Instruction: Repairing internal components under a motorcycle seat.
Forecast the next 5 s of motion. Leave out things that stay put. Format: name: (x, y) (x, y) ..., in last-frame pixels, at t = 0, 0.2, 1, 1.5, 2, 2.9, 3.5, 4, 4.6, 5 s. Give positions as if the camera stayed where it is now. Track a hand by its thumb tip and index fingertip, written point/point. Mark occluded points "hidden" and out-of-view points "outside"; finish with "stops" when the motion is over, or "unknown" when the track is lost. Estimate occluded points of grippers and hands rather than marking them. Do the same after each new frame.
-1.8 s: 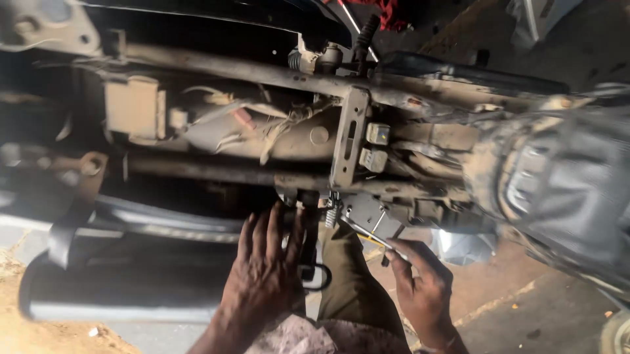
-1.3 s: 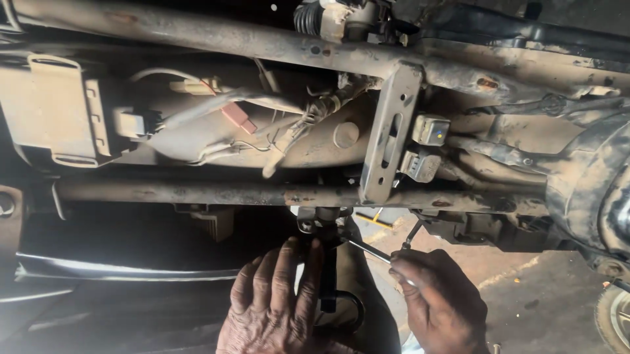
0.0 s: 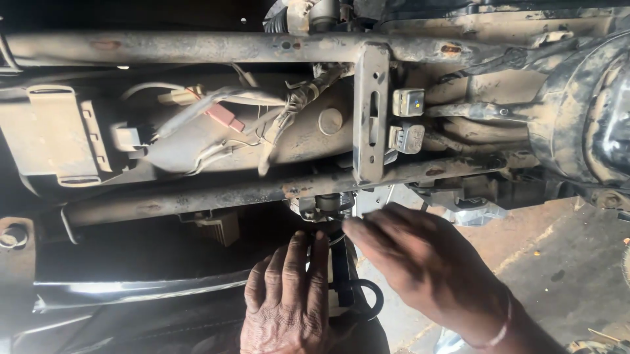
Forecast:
small silver open-ended spanner: (348, 224) hidden hidden hidden (385, 228) (368, 225) (340, 239) (368, 220) (375, 226) (349, 238)
left hand: (361, 317)/(316, 236) (355, 322)/(315, 240) (363, 317)/(314, 238) (344, 300)/(314, 242) (364, 314)/(315, 240) (334, 297)/(314, 241) (359, 321)/(316, 241) (361, 316)/(315, 242) (369, 320)/(313, 238) (366, 318)/(314, 240)
right hand: (372, 241)/(354, 220) (346, 229)/(331, 218) (365, 242)/(363, 215) (353, 242)/(335, 226) (412, 239)/(416, 224) (398, 233)/(401, 221) (353, 242)/(341, 226) (392, 233)/(394, 228) (407, 258)/(406, 235) (371, 259)/(358, 246)

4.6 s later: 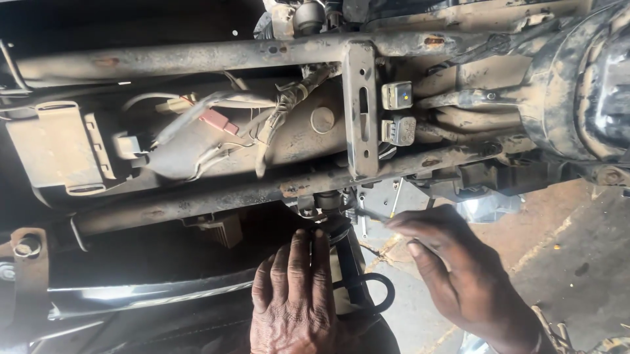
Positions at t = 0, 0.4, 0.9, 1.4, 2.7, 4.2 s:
small silver open-ended spanner: (374, 217) (328, 224) (355, 211) (377, 218) (350, 184) (427, 219)
black Saluto motorcycle side panel: (165, 292) (165, 290) (164, 294) (164, 292) hidden (169, 278)
left hand: (377, 314)/(314, 234) (374, 312)/(316, 236) (368, 304)/(316, 237) (369, 305)/(315, 236) (329, 261)/(322, 246) (320, 273)/(313, 233)
right hand: (408, 247)/(405, 224) (373, 252)/(357, 237) (393, 228)/(399, 218) (386, 247)/(394, 239) (390, 219)/(393, 206) (457, 247)/(458, 239)

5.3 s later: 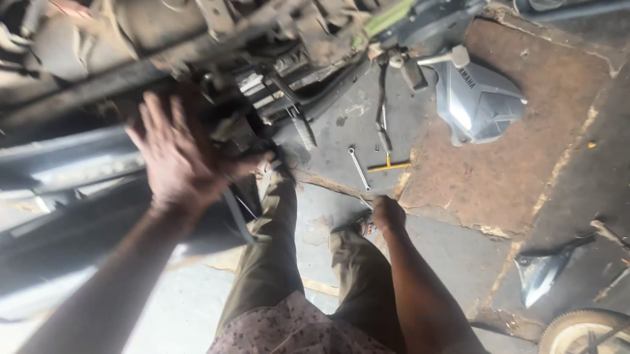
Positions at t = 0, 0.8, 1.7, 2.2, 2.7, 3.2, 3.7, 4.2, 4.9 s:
small silver open-ended spanner: (367, 205) (341, 147) stops
black Saluto motorcycle side panel: (69, 165) hidden (85, 156) (85, 163) (89, 161) (105, 168) (116, 171) (107, 165) (32, 111)
left hand: (267, 161)/(201, 84) (240, 135)/(213, 91) (234, 149)/(186, 99) (223, 135)/(199, 95) (210, 122)/(198, 90) (227, 129)/(200, 88) (237, 142)/(198, 89) (240, 136)/(199, 82) (166, 104)/(178, 66)
right hand: (376, 204)/(375, 203) (465, 332)/(466, 324) (253, 88)/(256, 86) (223, 83)/(227, 89) (240, 100)/(236, 99) (251, 107)/(249, 105) (265, 107)/(262, 110) (270, 108)/(267, 110) (194, 93)/(202, 42)

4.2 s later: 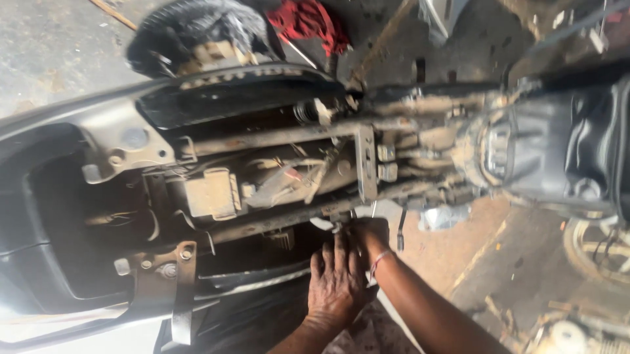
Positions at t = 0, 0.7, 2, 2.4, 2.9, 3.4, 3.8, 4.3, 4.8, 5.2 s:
black Saluto motorcycle side panel: (254, 278) (280, 278) (326, 278) (331, 279) (314, 280) (314, 283) (313, 284) (315, 289) (328, 296) (329, 293)
left hand: (373, 285)/(349, 237) (336, 259)/(352, 235) (368, 237)/(361, 229) (361, 235)/(357, 230) (368, 230)/(364, 222) (355, 226)/(354, 219) (357, 228)/(349, 220) (364, 226)/(355, 216) (357, 223)/(358, 218) (367, 228)/(363, 219)
right hand: (351, 225)/(347, 225) (361, 259)/(376, 227) (367, 268)/(374, 237) (364, 283)/(374, 262) (335, 269)/(343, 249) (331, 277)/(343, 259) (330, 272)/(340, 262) (332, 273)/(344, 266) (339, 277)/(352, 272) (340, 278)/(352, 269)

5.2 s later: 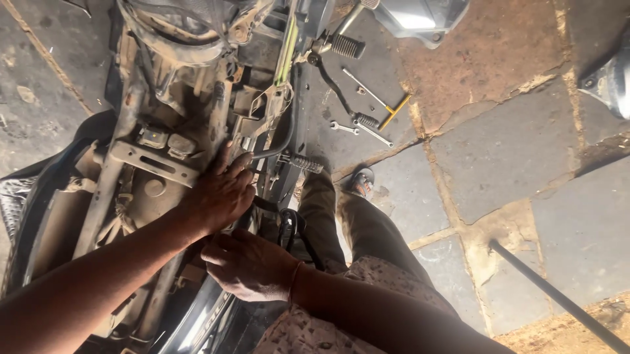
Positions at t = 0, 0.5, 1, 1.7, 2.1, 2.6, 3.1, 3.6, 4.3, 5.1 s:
black Saluto motorcycle side panel: (207, 313) (210, 306) (211, 309) (205, 309) (178, 318) (167, 309) (175, 299) (185, 286) (200, 298) (194, 311)
left hand: (245, 195)/(238, 191) (250, 195)/(242, 188) (248, 192)/(241, 186) (242, 200)/(238, 193) (232, 205)/(230, 207) (163, 283)/(153, 281) (183, 275)/(177, 277) (192, 273)/(186, 277) (190, 284)/(184, 284) (192, 284)/(188, 288)
right hand: (228, 279)/(226, 265) (225, 277)/(229, 265) (228, 272)/(230, 263) (230, 274)/(227, 263) (217, 272)/(205, 264) (216, 270)/(193, 262) (208, 266)/(191, 257) (211, 260)/(188, 253) (246, 195)/(249, 197) (237, 200)/(240, 200)

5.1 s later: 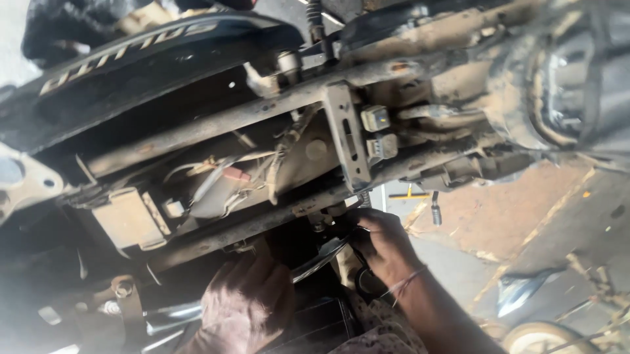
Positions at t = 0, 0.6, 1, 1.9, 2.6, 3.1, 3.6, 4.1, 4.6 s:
black Saluto motorcycle side panel: (246, 295) (270, 304) (307, 300) (334, 302) (321, 314) (322, 316) (322, 318) (318, 314) (310, 313)
left hand: (286, 280)/(277, 279) (345, 216)/(361, 219) (351, 230)/(350, 227) (332, 202)/(333, 203) (341, 202)/(343, 203) (327, 192)/(335, 194) (332, 203)/(342, 196) (324, 187)/(340, 194) (326, 195)/(331, 191)
right hand: (350, 218)/(346, 216) (323, 276)/(353, 236) (332, 282)/(360, 237) (354, 283)/(375, 241) (344, 279)/(366, 244) (341, 281)/(363, 246) (346, 281)/(365, 249) (334, 286)/(358, 241) (325, 276)/(354, 246)

